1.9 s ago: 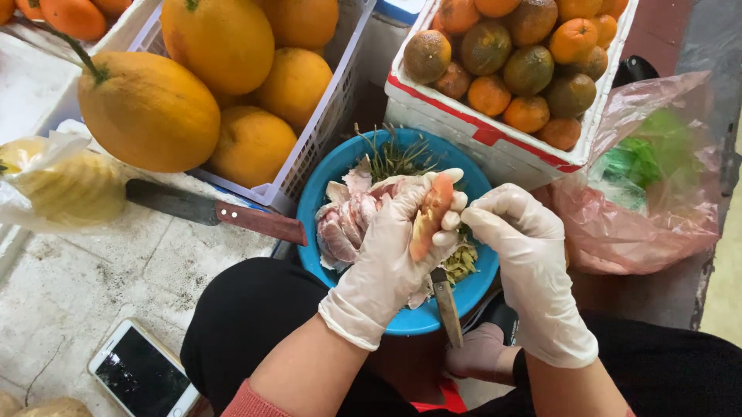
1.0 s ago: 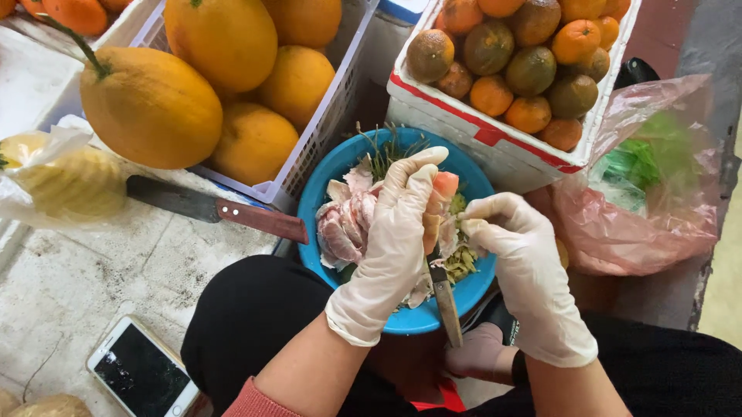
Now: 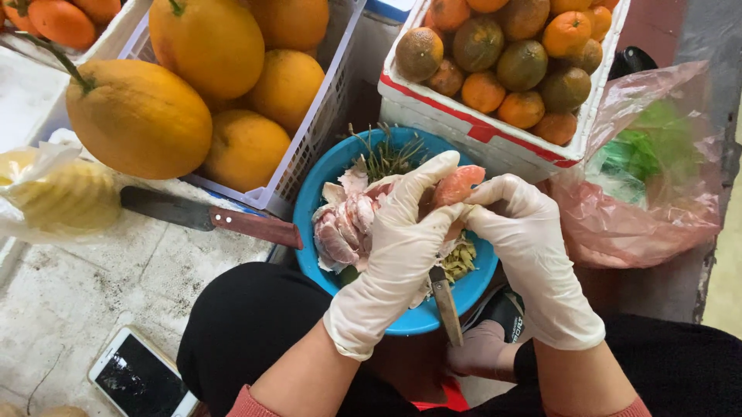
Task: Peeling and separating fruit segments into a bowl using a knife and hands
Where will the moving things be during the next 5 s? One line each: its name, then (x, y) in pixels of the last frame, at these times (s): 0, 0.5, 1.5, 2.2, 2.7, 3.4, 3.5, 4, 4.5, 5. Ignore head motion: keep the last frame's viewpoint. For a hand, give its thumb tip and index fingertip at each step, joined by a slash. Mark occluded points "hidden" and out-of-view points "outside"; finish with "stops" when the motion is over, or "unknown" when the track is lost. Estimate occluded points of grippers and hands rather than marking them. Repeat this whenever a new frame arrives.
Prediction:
pink pomelo segment: (453, 193) (459, 191) (454, 188) (452, 185) (454, 187) (453, 191) (450, 191) (430, 190) (420, 204) (401, 200)
small knife with brown wooden handle: (442, 291) (442, 291) (442, 291) (442, 291) (442, 291) (442, 291) (442, 291) (442, 291) (435, 280) (466, 276)
left hand: (470, 204)/(455, 152) (469, 208)/(470, 161) (460, 193)/(441, 144) (457, 190)/(439, 143) (460, 192)/(445, 147) (458, 191)/(440, 148) (452, 190)/(438, 150) (398, 161)/(426, 150) (406, 158)/(416, 160) (371, 158)/(404, 150)
right hand: (465, 212)/(468, 195) (464, 210)/(462, 203) (466, 207)/(464, 209) (466, 204)/(463, 208) (464, 204)/(465, 197) (472, 213)/(473, 191) (479, 213)/(478, 194) (465, 228)/(466, 234) (424, 296)/(428, 250) (464, 281)/(472, 224)

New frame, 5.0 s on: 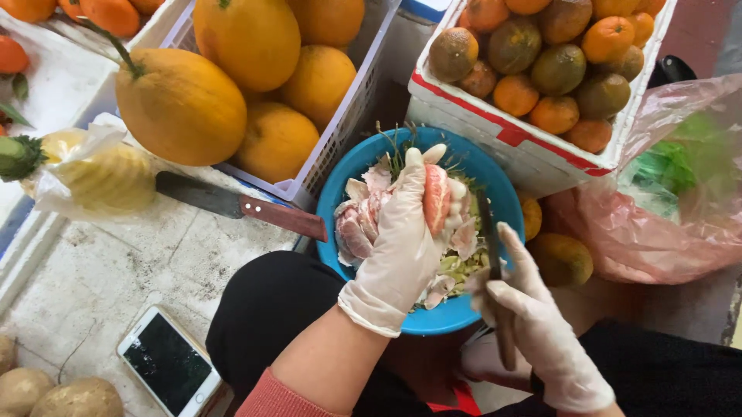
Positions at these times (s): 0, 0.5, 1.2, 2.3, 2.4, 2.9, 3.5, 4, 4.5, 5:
pink pomelo segment: (436, 199) (420, 195) (416, 192) (448, 214) (451, 214) (433, 193) (432, 191) (447, 193) (468, 210) (449, 209)
small knife with brown wooden handle: (496, 280) (468, 288) (465, 283) (478, 239) (483, 237) (477, 282) (462, 272) (470, 256) (535, 259) (474, 252)
left hand: (409, 156)/(442, 150) (387, 158)/(420, 157) (381, 157)/(410, 154) (431, 164)/(446, 159) (432, 161)/(449, 159) (399, 152)/(428, 145) (393, 152)/(426, 143) (418, 162)/(441, 149) (452, 160)/(458, 151) (434, 152)/(461, 154)
right hand: (492, 285)/(502, 229) (457, 312)/(478, 240) (446, 303)/(465, 237) (478, 257)/(477, 204) (491, 249)/(489, 198) (470, 308)/(495, 222) (455, 294)/(476, 222) (446, 275)/(463, 209) (514, 247)/(501, 189) (469, 272)/(457, 217)

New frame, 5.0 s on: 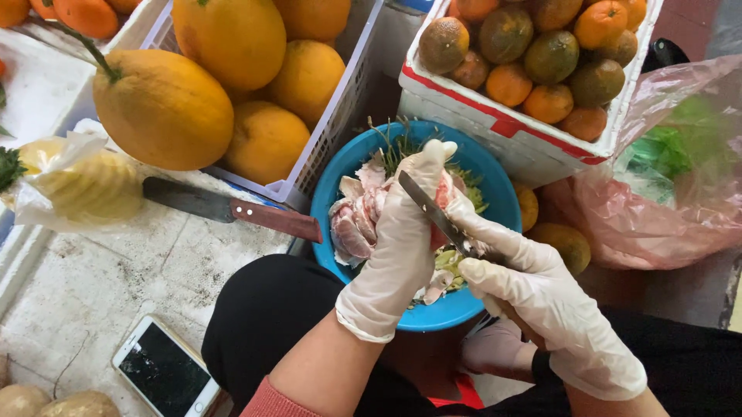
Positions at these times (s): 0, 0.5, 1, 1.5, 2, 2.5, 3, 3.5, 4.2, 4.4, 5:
pink pomelo segment: (443, 206) (452, 224) (441, 201) (426, 192) (448, 200) (449, 218) (458, 224) (451, 224) (456, 226) (462, 234) (468, 245)
small knife with brown wooden handle: (470, 250) (541, 240) (493, 280) (461, 289) (452, 269) (492, 260) (539, 239) (574, 242) (493, 292) (494, 283) (512, 276)
left hand: (425, 148)/(454, 149) (468, 163)/(471, 155) (417, 142)/(463, 136) (387, 147)/(434, 131) (404, 155)/(438, 137) (436, 160)/(469, 151) (460, 164)/(488, 174) (451, 159)/(503, 142) (444, 166)/(486, 170) (462, 179)/(495, 181) (482, 193)/(518, 201)
right hand: (465, 269)/(452, 213) (549, 243)/(503, 216) (498, 312)/(511, 221) (457, 309)/(473, 230) (444, 281)/(473, 202) (486, 263)/(464, 199) (551, 242)/(500, 189) (578, 242)/(575, 171) (490, 307)/(500, 218) (489, 293)/(497, 207) (500, 295)/(496, 221)

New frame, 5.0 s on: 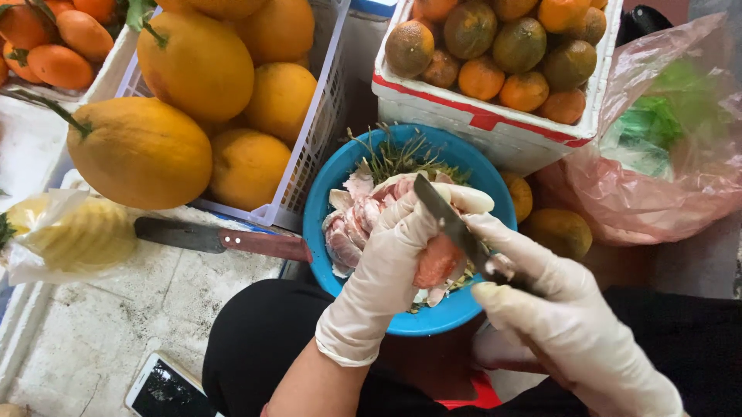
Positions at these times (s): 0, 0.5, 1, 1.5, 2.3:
pink pomelo segment: (438, 255) (443, 269) (459, 258) (435, 224) (442, 205)
small knife with brown wooden handle: (494, 276) (538, 309) (552, 297) (495, 301) (441, 293)
left hand: (443, 202)/(484, 204) (459, 221)/(473, 215) (469, 215)/(484, 206) (434, 170)/(443, 178) (419, 168)/(443, 163)
right hand: (482, 298)/(470, 223) (546, 285)/(497, 301) (581, 264)/(543, 291) (462, 257)/(466, 233) (436, 225)/(451, 176)

